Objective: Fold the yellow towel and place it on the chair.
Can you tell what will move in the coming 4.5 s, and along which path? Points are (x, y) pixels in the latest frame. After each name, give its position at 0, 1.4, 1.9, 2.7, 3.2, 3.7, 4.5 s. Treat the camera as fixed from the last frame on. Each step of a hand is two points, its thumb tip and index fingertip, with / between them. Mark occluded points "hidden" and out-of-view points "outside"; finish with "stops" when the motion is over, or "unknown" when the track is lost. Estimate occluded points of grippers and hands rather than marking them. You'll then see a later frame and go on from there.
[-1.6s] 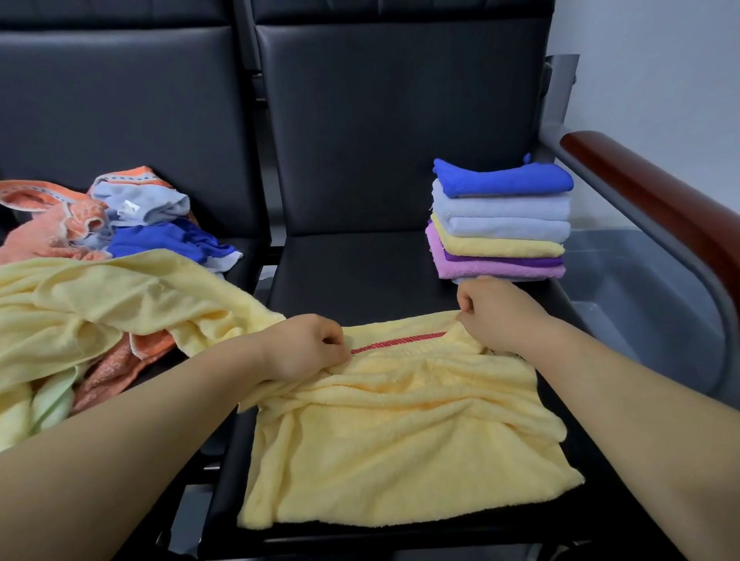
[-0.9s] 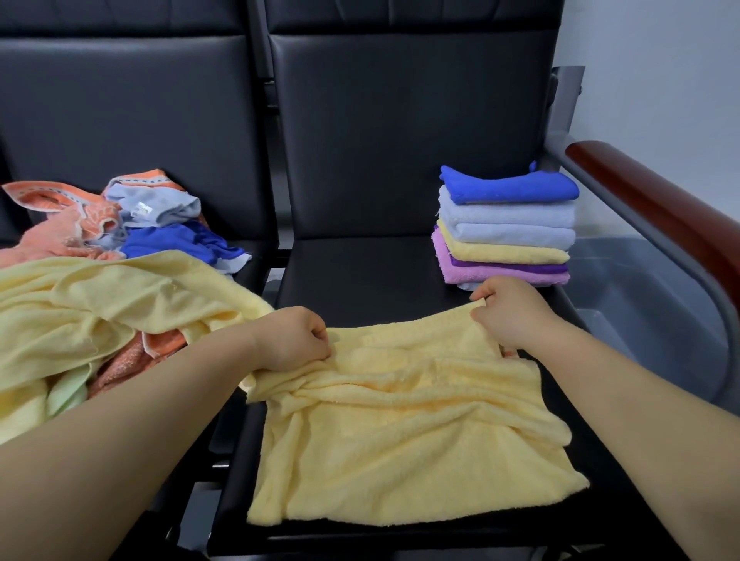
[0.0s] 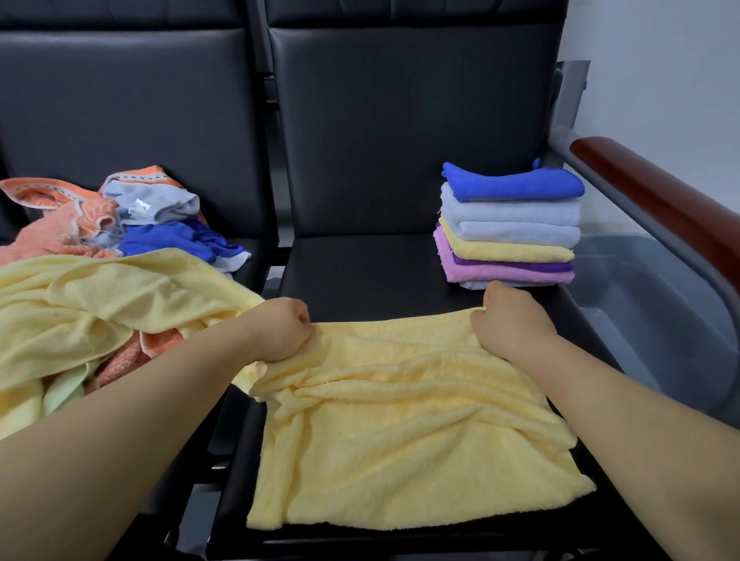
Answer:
yellow towel with red stripe: (413, 416) (408, 414) (393, 393) (361, 317) (377, 347) (388, 381) (393, 378)
left hand: (306, 321)/(306, 331) (278, 319)/(280, 324) (252, 283)/(255, 288) (221, 327)/(212, 341) (249, 331)/(244, 344) (271, 370)/(280, 380) (287, 315)/(294, 321)
right hand: (487, 310)/(491, 312) (480, 320)/(486, 321) (478, 289)/(479, 288) (490, 341)/(490, 338) (501, 352)/(512, 362) (502, 409)/(501, 401) (481, 331)/(486, 338)

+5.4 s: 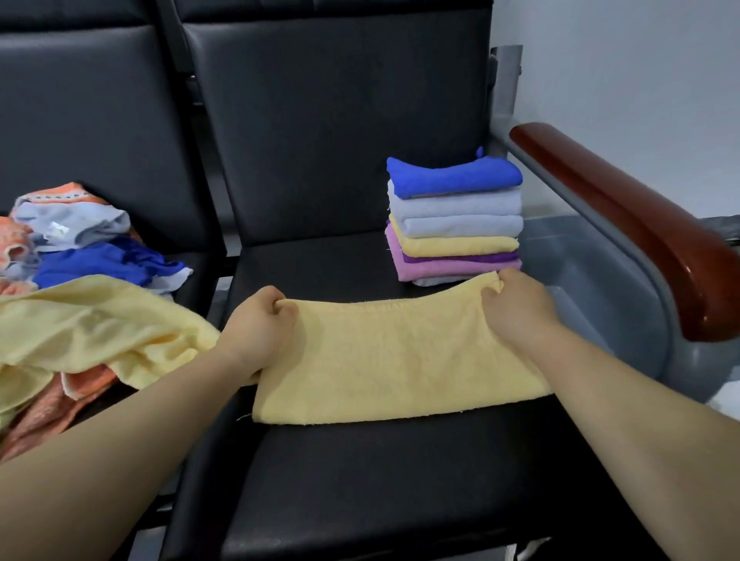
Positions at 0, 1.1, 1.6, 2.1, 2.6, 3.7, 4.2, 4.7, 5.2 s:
yellow towel with red stripe: (393, 359) (405, 360) (390, 374) (382, 373) (370, 360) (364, 404) (353, 363) (353, 370) (403, 204)
left hand: (284, 299)/(287, 306) (365, 356)/(363, 350) (346, 340)/(350, 311) (362, 440)/(386, 400) (351, 393)/(342, 402) (268, 381)/(297, 364) (270, 313)/(293, 301) (297, 340)/(290, 345) (338, 167)/(337, 164)
right hand: (495, 288)/(494, 293) (438, 328)/(432, 318) (414, 369)/(408, 371) (414, 382)/(409, 381) (397, 420)/(444, 420) (400, 352)/(395, 341) (384, 312)/(391, 272) (383, 337)/(401, 342) (450, 164)/(457, 168)

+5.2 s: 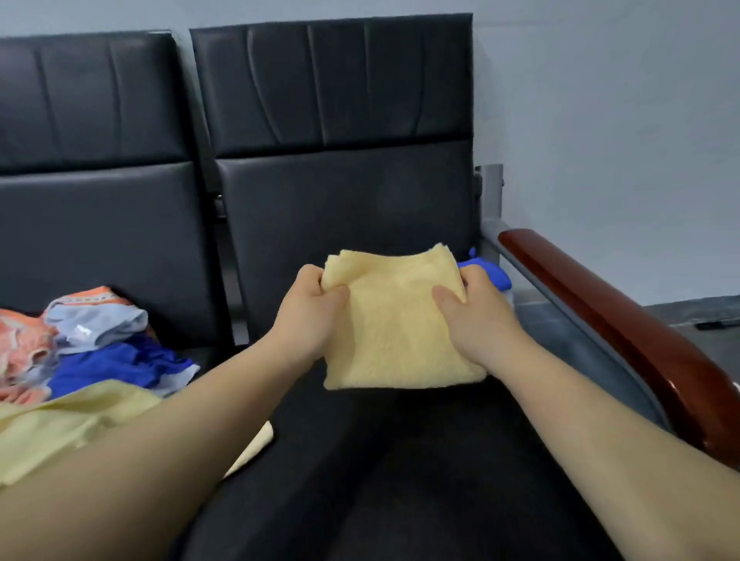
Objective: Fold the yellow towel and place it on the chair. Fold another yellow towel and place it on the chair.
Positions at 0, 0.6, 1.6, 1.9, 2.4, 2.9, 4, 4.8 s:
yellow towel with red stripe: (395, 322) (432, 268) (442, 270) stops
plain yellow towel: (64, 426) (64, 426) (14, 470) (54, 452) (278, 449) (328, 465) (365, 428) (366, 414)
left hand: (336, 287)/(336, 283) (395, 250)/(388, 258) (146, 523)/(173, 458) (162, 440)/(123, 458) (264, 383)/(267, 397) (277, 492)/(288, 479) (269, 531)/(266, 524) (290, 422)/(291, 434)
right hand: (438, 281)/(446, 283) (467, 242)/(477, 246) (221, 472)/(239, 473) (282, 366)/(275, 376) (380, 342)/(373, 337) (336, 478)/(331, 453) (274, 529)/(299, 513) (269, 498)/(284, 468)

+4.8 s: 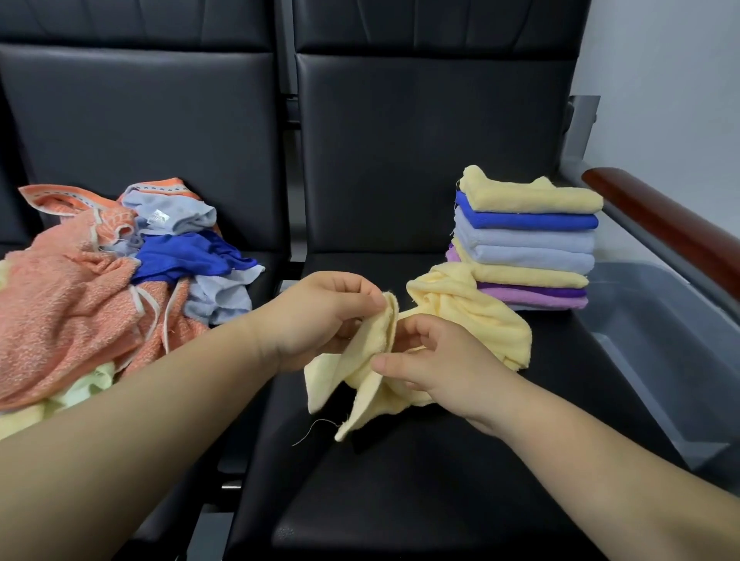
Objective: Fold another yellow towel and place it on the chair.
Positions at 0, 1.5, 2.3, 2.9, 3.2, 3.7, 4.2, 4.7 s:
plain yellow towel: (422, 330) (413, 325) (398, 338) (399, 329) (401, 340) (404, 335) (397, 328) (383, 346)
left hand: (385, 303)/(387, 313) (368, 294)/(355, 297) (376, 293)/(368, 282) (357, 279)/(378, 259) (356, 375)/(349, 357) (363, 352)/(368, 325) (359, 286)/(372, 267) (330, 327)/(328, 317)
right hand: (367, 362)/(375, 343) (422, 349)/(413, 304) (414, 378)/(412, 341) (420, 365)/(420, 331) (437, 323)/(428, 312) (431, 332)/(431, 320) (435, 362)/(432, 328) (426, 357)/(416, 317)

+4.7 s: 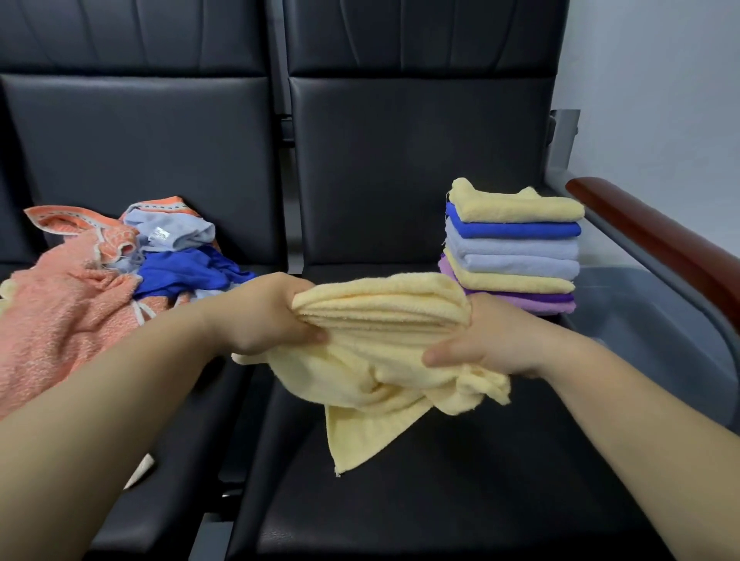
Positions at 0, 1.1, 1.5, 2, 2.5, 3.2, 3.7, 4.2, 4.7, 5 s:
plain yellow towel: (376, 353) (374, 353) (372, 350) (374, 378) (385, 451) (384, 445) (385, 442) (387, 444) (385, 444) (382, 436)
left hand: (325, 336)/(324, 326) (318, 403)/(304, 384) (336, 365)/(311, 361) (321, 382)/(301, 382) (318, 441)/(292, 442) (334, 371)/(303, 367) (310, 335)/(294, 341) (296, 332)/(293, 337) (291, 339)/(284, 340) (276, 328)/(279, 331)
right hand: (417, 363)/(408, 324) (440, 397)/(444, 384) (439, 369)/(453, 361) (445, 400)/(453, 391) (467, 461)/(475, 445) (452, 374)/(462, 356) (465, 344)/(464, 345) (472, 345)/(470, 346) (478, 358)/(482, 358) (470, 335)/(474, 340)

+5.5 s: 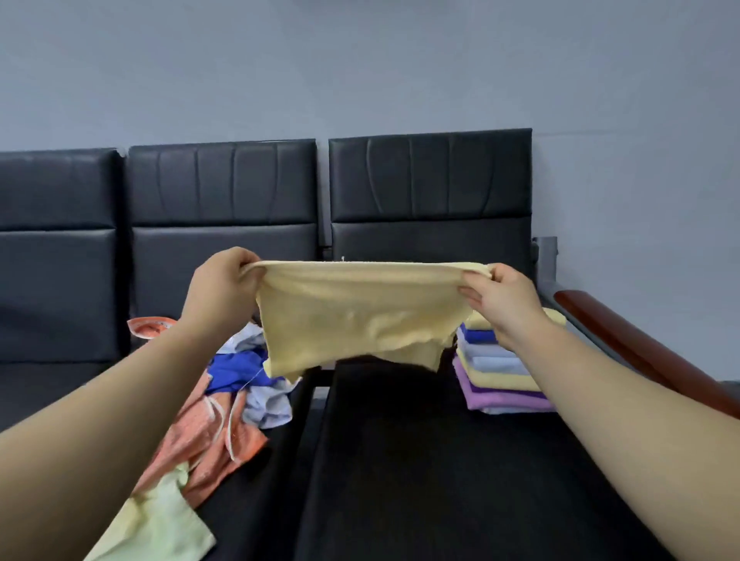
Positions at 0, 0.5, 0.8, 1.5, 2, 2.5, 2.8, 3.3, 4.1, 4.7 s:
plain yellow towel: (364, 312) (395, 432) (393, 426) (408, 495) (409, 483) (410, 479) (409, 476) (410, 470) (419, 485) (421, 478)
left hand: (254, 265)/(260, 271) (295, 451)/(296, 457) (292, 425)/(289, 435) (308, 456)/(313, 466) (304, 421)/(306, 430) (325, 411)/(325, 415) (321, 413)/(320, 420) (331, 421)/(313, 408) (389, 450)/(390, 417) (376, 557)/(414, 525)
right hand: (463, 280)/(472, 290) (477, 446)/(499, 462) (473, 426)/(483, 441) (488, 503)/(497, 512) (491, 422)/(492, 435) (492, 418)/(495, 423) (492, 408)/(497, 416) (477, 422)/(494, 409) (435, 492)/(431, 495) (442, 503)/(439, 512)

